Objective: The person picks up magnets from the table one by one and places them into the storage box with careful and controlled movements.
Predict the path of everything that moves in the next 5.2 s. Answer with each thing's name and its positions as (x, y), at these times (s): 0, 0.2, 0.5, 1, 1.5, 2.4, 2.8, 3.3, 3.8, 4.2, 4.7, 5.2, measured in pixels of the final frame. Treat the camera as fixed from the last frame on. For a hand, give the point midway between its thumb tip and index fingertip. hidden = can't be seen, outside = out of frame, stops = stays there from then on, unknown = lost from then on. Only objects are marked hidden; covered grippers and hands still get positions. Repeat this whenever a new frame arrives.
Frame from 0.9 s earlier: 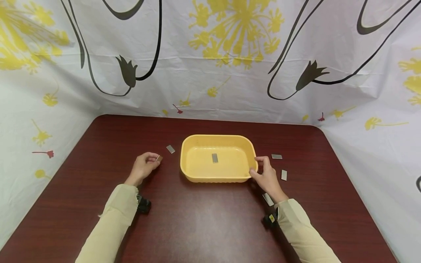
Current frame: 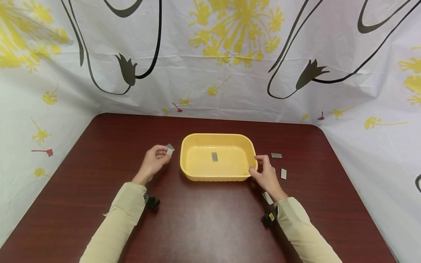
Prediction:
small gray rectangular magnet: (170, 151) (173, 151) (179, 151) (187, 148) (196, 150) (203, 150) (203, 151) (203, 153) hidden hidden hidden hidden
left hand: (173, 153) (177, 153) (182, 152) (192, 150) (201, 151) (207, 151) (206, 151) (207, 153) (206, 152) (206, 149) (206, 147) (207, 143)

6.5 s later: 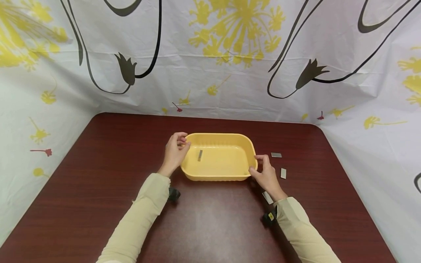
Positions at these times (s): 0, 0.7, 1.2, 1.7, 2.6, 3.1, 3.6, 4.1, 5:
left hand: (192, 139) (183, 139) (174, 140) (171, 142) (172, 145) (173, 147) stops

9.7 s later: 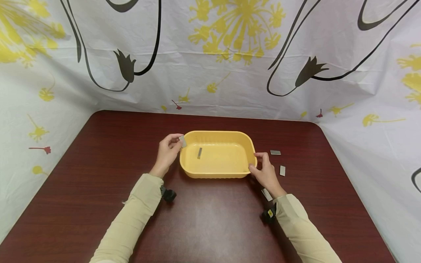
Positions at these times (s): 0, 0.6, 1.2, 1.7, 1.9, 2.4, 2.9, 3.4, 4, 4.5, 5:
small gray rectangular magnet: (183, 142) (194, 143) (207, 150) (214, 152) (219, 153) (219, 155) hidden hidden hidden hidden (205, 153)
left hand: (186, 138) (197, 140) (211, 147) (219, 149) (222, 151) (224, 153) (224, 154) (224, 150) (218, 148) (211, 148) (203, 148)

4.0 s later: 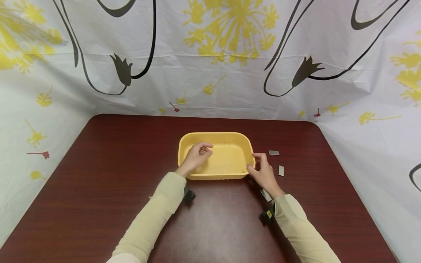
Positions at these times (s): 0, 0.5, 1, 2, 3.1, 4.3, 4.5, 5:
left hand: (216, 149) (209, 149) (201, 149) (186, 151) (187, 158) stops
right hand: (254, 160) (254, 161) (254, 160) (254, 160) (254, 160) (262, 166) (266, 173) (272, 185)

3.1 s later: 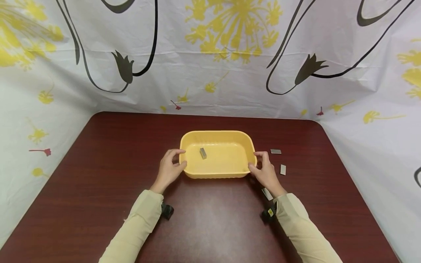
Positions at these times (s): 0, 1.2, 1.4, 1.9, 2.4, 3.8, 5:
right hand: (255, 159) (264, 165) (268, 172) (274, 184) (271, 193) stops

